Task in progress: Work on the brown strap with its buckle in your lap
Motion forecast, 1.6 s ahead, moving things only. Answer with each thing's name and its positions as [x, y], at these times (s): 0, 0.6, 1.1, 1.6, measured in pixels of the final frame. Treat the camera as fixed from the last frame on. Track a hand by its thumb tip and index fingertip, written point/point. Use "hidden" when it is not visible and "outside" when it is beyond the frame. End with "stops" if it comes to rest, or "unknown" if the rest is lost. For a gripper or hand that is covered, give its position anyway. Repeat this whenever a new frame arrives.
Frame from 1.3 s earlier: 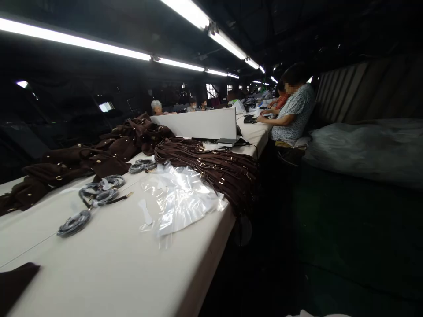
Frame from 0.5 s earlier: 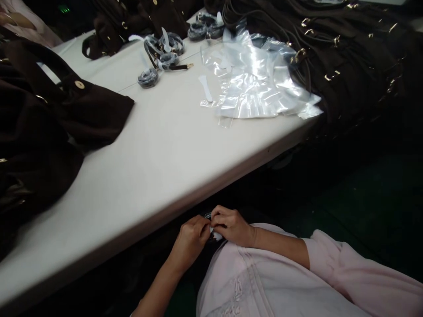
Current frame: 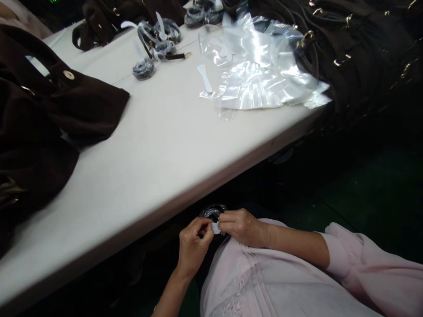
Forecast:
coiled strap in clear plastic wrap: [213, 218] [215, 214] [216, 211] [213, 208]
left hand: [210, 225]/[214, 226] [216, 224]/[218, 231] [213, 217]/[214, 224] [215, 215]/[215, 219]
right hand: [220, 227]/[223, 235] [221, 230]/[224, 237] [222, 222]/[227, 229] [218, 217]/[225, 225]

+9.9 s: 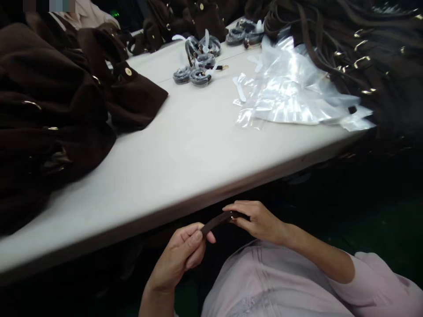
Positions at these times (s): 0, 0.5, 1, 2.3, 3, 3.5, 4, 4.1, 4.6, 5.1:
brown strap with gold buckle: [218, 221] [273, 213] [248, 220] [244, 242] [235, 236] [231, 242] [233, 247] [234, 253] [230, 242] [229, 245]
right hand: [233, 217]/[221, 211] [311, 194]/[305, 194] [263, 220]/[256, 213] [256, 255]/[239, 240] [257, 242]/[244, 232] [255, 225]/[242, 224] [257, 260]/[239, 244] [250, 262]/[240, 264] [259, 240]/[272, 254] [261, 237]/[266, 247]

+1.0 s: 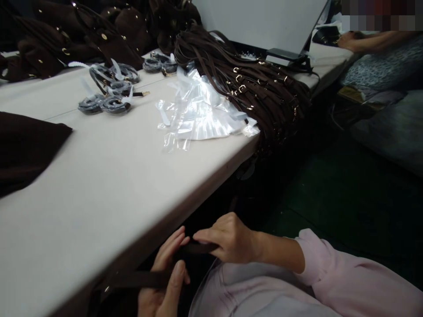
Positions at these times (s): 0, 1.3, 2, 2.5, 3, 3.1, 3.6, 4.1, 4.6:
brown strap with gold buckle: [188, 251] [190, 278] [186, 273] [184, 282] [189, 286] [189, 295] [190, 278] stops
left hand: [188, 265]/[184, 243] [184, 305]/outside [160, 300]/[169, 289] outside/[147, 286] [169, 305]/[176, 295] [168, 302]/[179, 285] [154, 300]/[153, 282] outside/[160, 306] outside/[169, 301]
right hand: [203, 243]/[196, 238] [200, 289]/[186, 279] [206, 268]/[195, 261] [206, 246]/[194, 252] [211, 287]/[194, 278] [202, 297]/[197, 303] [215, 259]/[231, 265] [217, 254]/[225, 260] [212, 260]/[217, 267]

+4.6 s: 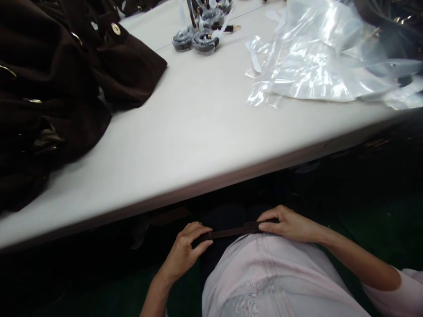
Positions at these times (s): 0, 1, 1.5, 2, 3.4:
brown strap with gold buckle: [235, 231] [239, 228] [244, 230] [241, 227] [242, 215]
left hand: [211, 242]/[214, 232] [235, 233]/[238, 225] [242, 235]/[245, 226] [240, 232]/[243, 224] [225, 228]/[226, 233]
right hand: [259, 227]/[260, 234] [242, 223]/[250, 235] [249, 226]/[248, 229] [244, 223]/[244, 230] [254, 219]/[252, 217]

